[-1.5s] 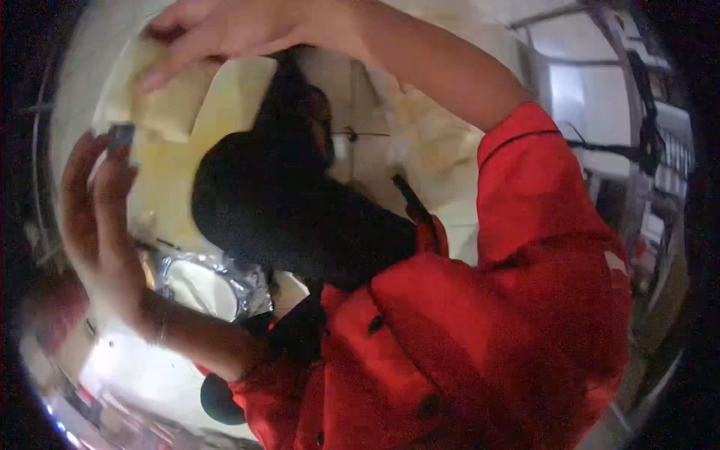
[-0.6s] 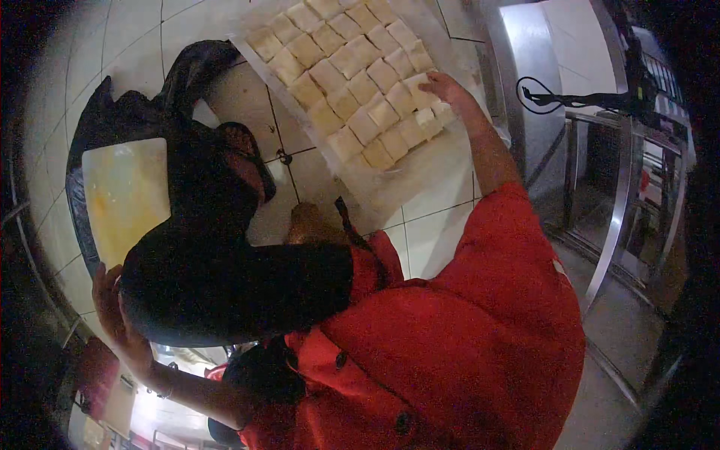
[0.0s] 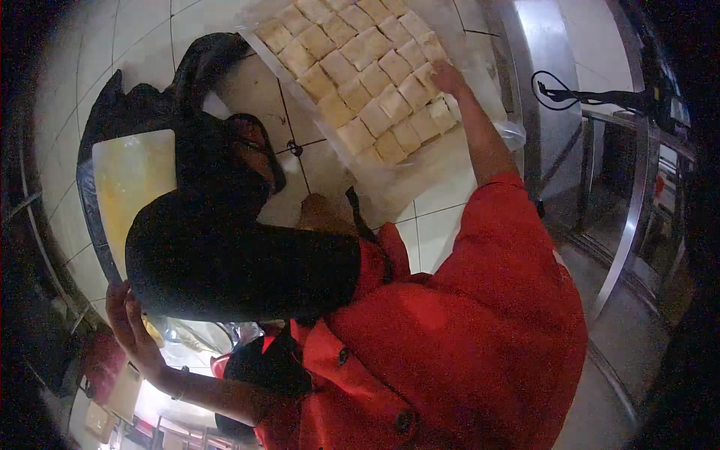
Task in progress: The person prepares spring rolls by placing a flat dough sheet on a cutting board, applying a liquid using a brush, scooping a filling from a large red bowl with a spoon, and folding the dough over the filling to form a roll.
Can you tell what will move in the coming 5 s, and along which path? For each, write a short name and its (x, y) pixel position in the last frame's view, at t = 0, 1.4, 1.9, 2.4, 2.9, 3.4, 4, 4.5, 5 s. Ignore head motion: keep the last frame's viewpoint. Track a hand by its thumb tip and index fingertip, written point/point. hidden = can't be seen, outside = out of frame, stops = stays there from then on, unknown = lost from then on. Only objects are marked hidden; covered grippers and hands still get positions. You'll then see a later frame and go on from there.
round white dough sheet: hidden hidden (197, 363) (197, 363) (198, 324) (202, 326) (184, 322) (162, 363) (86, 311)
left hand: (126, 304)/(118, 284) (172, 425)/(155, 423) (273, 418)/(270, 418) (216, 449)/(209, 444) (176, 355)/(172, 348) (173, 351)/(169, 343) (185, 336)/(181, 330) (162, 358)/(161, 354) (90, 293)/(81, 282)
right hand: (430, 76)/(433, 64) (231, 190)/(167, 128) (129, 293)/(120, 288) (227, 310)/(221, 313) (217, 321)/(213, 320) (209, 327)/(205, 322) (178, 335)/(173, 329) (160, 343)/(153, 332) (77, 270)/(74, 254)

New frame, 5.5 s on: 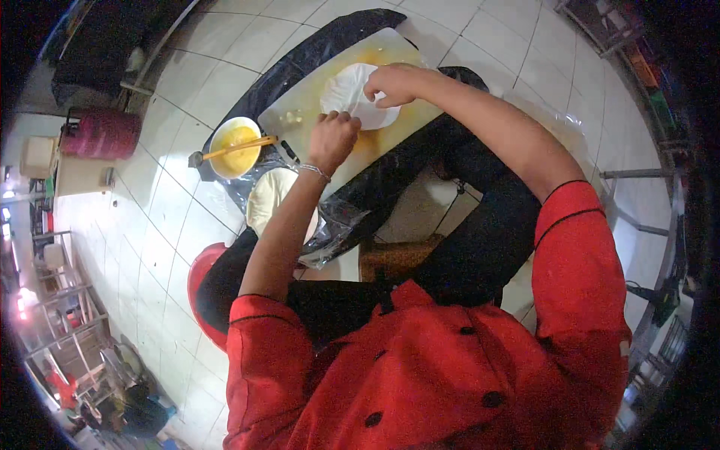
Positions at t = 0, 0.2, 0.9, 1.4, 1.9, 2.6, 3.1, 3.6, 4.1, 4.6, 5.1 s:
round white dough sheet: (359, 97) (361, 116) (347, 114) stops
pastry brush with yellow handle: (234, 148) (234, 148) (217, 136) (259, 122) (270, 127) (390, 78) (397, 88) (394, 65) (416, 73) (363, 53) (253, 113)
left hand: (353, 130)/(353, 129) (366, 141)/(364, 134) (383, 147)/(381, 132) (384, 143)/(377, 138) (382, 147)/(375, 137) (380, 150)/(373, 144) (379, 149)/(372, 141) (379, 150)/(371, 137) (374, 145)/(363, 133) (375, 145)/(366, 132) (380, 146)/(369, 130)
right hand: (381, 103)/(376, 99) (333, 112)/(329, 105) (232, 125)/(230, 122) (267, 114)/(269, 109) (290, 128)/(288, 118) (412, 77)/(412, 70) (411, 75)/(417, 69) (403, 68)/(406, 62) (421, 69)/(425, 63) (374, 49)/(370, 40) (256, 106)/(253, 104)

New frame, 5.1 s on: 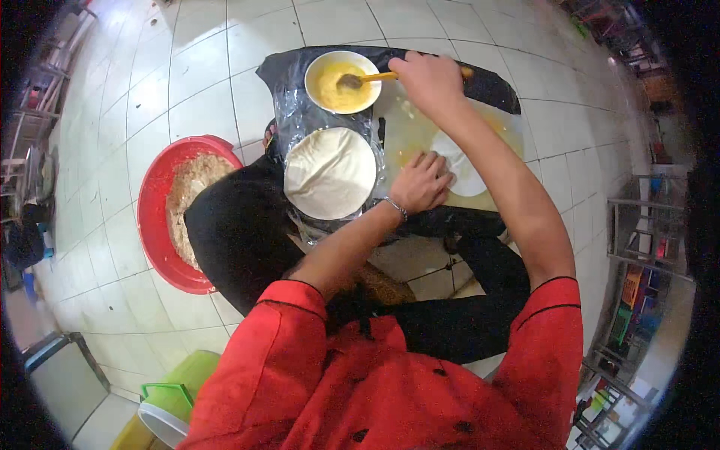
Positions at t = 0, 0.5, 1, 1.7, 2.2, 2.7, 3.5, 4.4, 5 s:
pastry brush with yellow handle: (394, 75) (403, 96) (502, 163) (516, 171) (506, 155) (515, 182) (522, 169) (514, 163) (479, 126)
left hand: (445, 194)/(450, 176) (446, 194)/(450, 176) (444, 193)/(441, 181) (442, 191)/(438, 181) (444, 174)/(437, 140) (446, 179)/(433, 138) (446, 183)/(430, 135) (448, 188)/(428, 136) (451, 181)/(433, 136)
right hand: (405, 75)/(402, 70) (423, 108)/(423, 104) (518, 177)/(518, 175) (525, 182)/(526, 178) (514, 160)/(511, 153) (520, 182)/(519, 178) (529, 173)/(526, 171) (526, 169)/(528, 167) (499, 140)/(500, 128)

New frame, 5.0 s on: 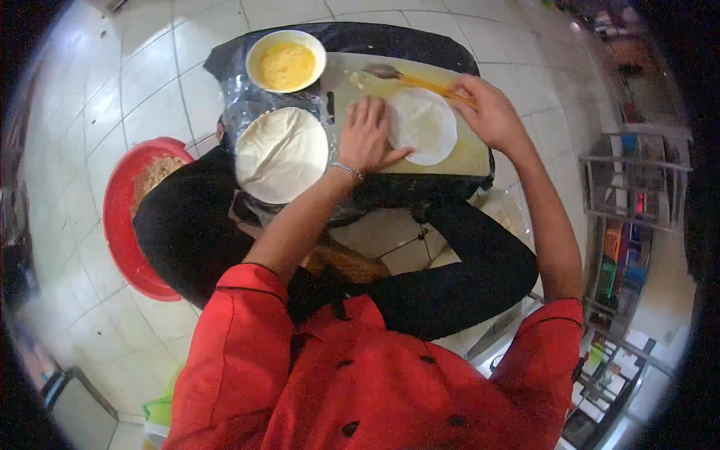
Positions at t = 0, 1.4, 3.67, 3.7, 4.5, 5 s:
pastry brush with yellow handle: (430, 87) (290, 55) stops
left hand: (409, 148)/(385, 105) (435, 207)/(446, 190) (439, 216)/(441, 201) (439, 216)/(442, 201) (382, 246)/(375, 233) (270, 158)/(264, 138)
right hand: (453, 100)/(454, 88) (300, 187)/(297, 181) (297, 189)/(297, 182) (297, 189)/(296, 182) (285, 159)/(282, 155) (282, 150)/(280, 137)

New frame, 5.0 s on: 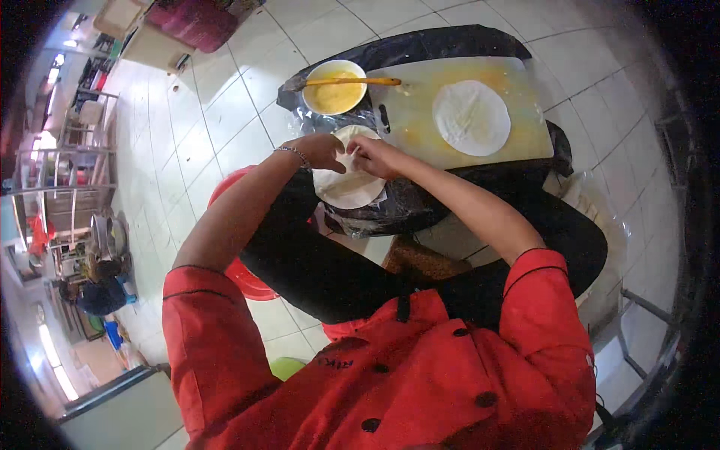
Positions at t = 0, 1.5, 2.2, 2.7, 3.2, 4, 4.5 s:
round white dough sheet: (350, 166) (292, 82) (479, 124) (498, 95) (489, 83) (498, 86) (492, 76)
left hand: (342, 172)/(336, 156) (265, 59)/(266, 60) (484, 75)/(477, 72) (469, 64)/(462, 59) (457, 44)/(451, 43) (507, 66)/(504, 69) (504, 57)/(501, 60)
right hand: (352, 164)/(349, 153) (353, 159)/(351, 152) (493, 109)/(482, 94) (507, 93)/(499, 88) (510, 89)/(507, 88) (520, 68)/(505, 51) (512, 88)/(501, 46)

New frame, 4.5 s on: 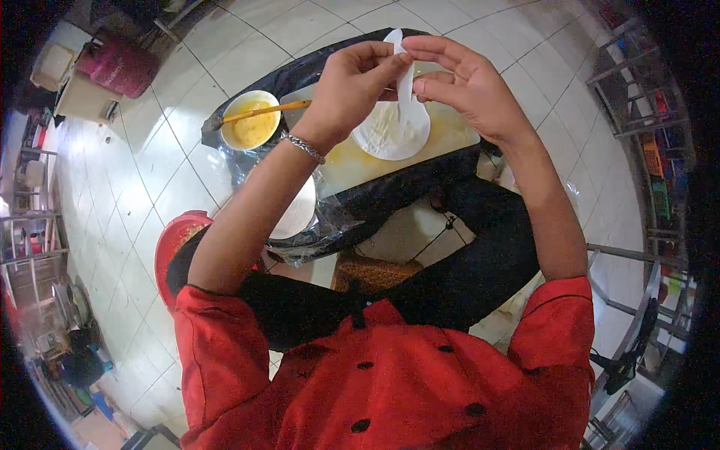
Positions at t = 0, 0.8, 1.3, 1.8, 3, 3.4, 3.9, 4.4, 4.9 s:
round white dough sheet: (402, 79) (416, 88) (402, 75) (410, 130) (401, 150) (401, 134) (393, 123) stops
left hand: (410, 58)/(410, 60) (397, 67)/(415, 69) (394, 67)/(401, 54) (407, 110)/(400, 99) (400, 132)/(396, 126) (389, 117)/(384, 113) (378, 104)/(372, 102) (371, 101)/(365, 101) (388, 124)/(391, 110)
right hand: (421, 86)/(407, 46) (414, 103)/(406, 60) (422, 94)/(404, 52) (426, 98)/(413, 75) (427, 140)/(421, 126) (420, 113)/(417, 102) (410, 99)/(412, 90) (413, 102)/(414, 91) (420, 89)/(417, 74)

